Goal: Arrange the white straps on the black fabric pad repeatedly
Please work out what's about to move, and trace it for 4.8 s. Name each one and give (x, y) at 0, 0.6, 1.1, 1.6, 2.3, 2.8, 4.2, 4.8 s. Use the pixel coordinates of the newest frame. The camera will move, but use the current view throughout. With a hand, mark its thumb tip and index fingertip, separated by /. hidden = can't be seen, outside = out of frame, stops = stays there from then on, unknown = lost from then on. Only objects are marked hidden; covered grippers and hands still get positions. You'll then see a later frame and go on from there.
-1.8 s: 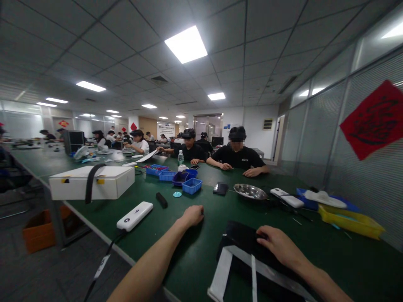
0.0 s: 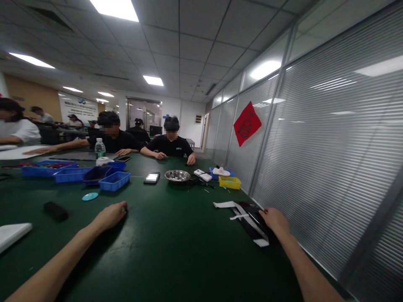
black rectangular pad: (252, 221) (253, 222) (253, 222) (253, 222) (253, 223) (241, 206) (174, 222) (175, 223)
white branched strap: (244, 216) (246, 215) (235, 193) (217, 216) stops
right hand: (262, 210)/(263, 214) (261, 228)/(263, 225) (252, 206)/(252, 206) (231, 232)/(227, 233) (262, 214)/(265, 216) (251, 194)/(252, 193) (180, 209)/(179, 204) (227, 231)/(229, 228)

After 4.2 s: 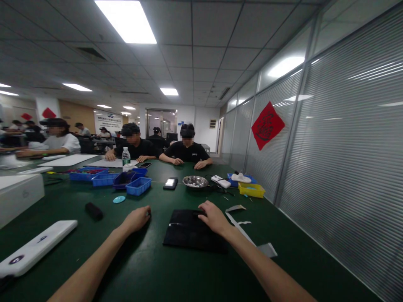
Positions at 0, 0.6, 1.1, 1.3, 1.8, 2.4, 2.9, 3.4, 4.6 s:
white branched strap: (237, 225) (238, 224) (243, 212) (245, 204) (208, 200) (196, 225) (194, 233) stops
left hand: (148, 216)/(150, 213) (148, 216)/(150, 213) (148, 215)/(150, 213) (148, 216)/(150, 213) (161, 199)/(164, 202) (178, 225)/(179, 225) (179, 231)/(179, 228) (178, 232)/(179, 232) (177, 233)/(180, 234)
right hand: (200, 216)/(199, 211) (252, 244)/(254, 241) (262, 231)/(261, 233) (264, 224)/(262, 225) (232, 217)/(230, 217) (222, 229)/(220, 231) (221, 232)/(219, 233) stops

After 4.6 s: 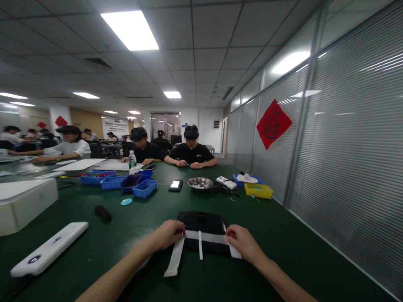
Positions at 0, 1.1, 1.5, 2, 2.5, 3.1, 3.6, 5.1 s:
black rectangular pad: (202, 233) (202, 233) (202, 233) (202, 233) (202, 233) (202, 233) (202, 233) (260, 217)
white branched strap: (200, 236) (200, 236) (200, 236) (200, 236) (200, 236) (200, 236) (200, 236) (250, 206)
left hand: (184, 235)/(186, 236) (190, 236)/(201, 238) (191, 237)/(202, 240) (191, 236)/(202, 238) (189, 236)/(197, 240) (183, 235)/(187, 239) (166, 221)/(170, 224) (152, 217)/(153, 215)
right hand: (226, 237)/(225, 237) (208, 241)/(197, 241) (209, 253)/(196, 248) (213, 263)/(197, 250) (211, 246)/(204, 245) (226, 239)/(227, 247) (226, 233)/(224, 236) (266, 206)/(267, 210)

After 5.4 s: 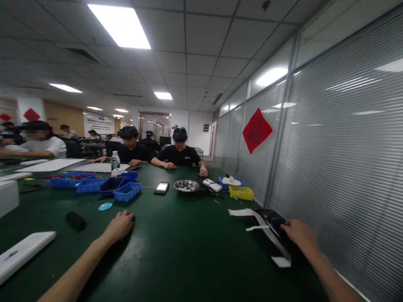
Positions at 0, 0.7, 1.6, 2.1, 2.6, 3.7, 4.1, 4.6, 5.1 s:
black rectangular pad: (275, 232) (277, 238) (277, 238) (264, 236) (272, 232) (182, 234) stops
white branched strap: (264, 227) (260, 232) (239, 216) (228, 225) stops
left hand: (131, 222)/(134, 219) (131, 222)/(134, 219) (132, 222)/(134, 220) (132, 223)/(134, 220) (132, 222)/(134, 220) (133, 222)/(134, 221) (132, 223)/(135, 220) (154, 228)/(159, 223) (156, 232)/(161, 224)
right hand: (280, 224)/(284, 227) (281, 243)/(289, 254) (248, 224)/(245, 224) (267, 223)/(268, 222) (283, 222)/(285, 226) (185, 220)/(183, 218) (185, 221)/(183, 218) (188, 222)/(184, 214) (235, 229)/(234, 228)

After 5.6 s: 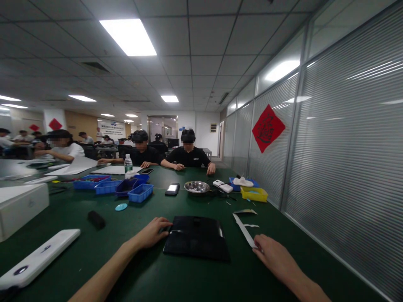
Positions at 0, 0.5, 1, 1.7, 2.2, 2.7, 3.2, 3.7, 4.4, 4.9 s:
white branched strap: (243, 227) (243, 227) (233, 199) (190, 224) (191, 235) (193, 238) stops
left hand: (169, 232)/(174, 225) (169, 233)/(174, 225) (169, 230)/(174, 222) (174, 218)/(174, 225) (178, 231)/(177, 232) (179, 233)/(176, 236) (179, 233)/(178, 235) (178, 235)/(177, 235) (180, 236)/(189, 242) (181, 237)/(189, 241)
right hand: (254, 249)/(254, 249) (257, 247)/(257, 251) (261, 224)/(259, 222) (218, 228)/(217, 228) (221, 234)/(219, 237) (223, 239)/(219, 240) (222, 239)/(219, 239) (222, 240)/(220, 240) (207, 240)/(197, 242) (200, 250)/(188, 250)

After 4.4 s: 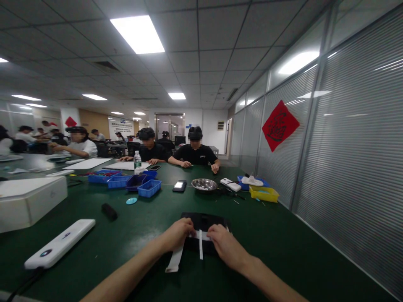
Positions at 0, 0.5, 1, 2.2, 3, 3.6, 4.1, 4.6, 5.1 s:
black rectangular pad: (204, 233) (204, 233) (204, 233) (204, 233) (204, 233) (204, 234) (204, 234) (251, 221) (305, 243)
white branched strap: (201, 235) (201, 235) (201, 236) (200, 235) (200, 235) (200, 235) (201, 234) (243, 212) (290, 234)
left hand: (189, 233)/(197, 239) (189, 233)/(197, 238) (190, 233)/(196, 238) (187, 233)/(195, 238) (181, 235)/(185, 236) (157, 217)/(159, 218) stops
right hand: (215, 238)/(206, 240) (209, 248)/(197, 246) (208, 257)/(197, 249) (222, 237)/(220, 242) (225, 238)/(223, 241) (211, 223)/(207, 218) (204, 219)/(203, 216) (256, 210)/(256, 212) (310, 232)/(311, 238)

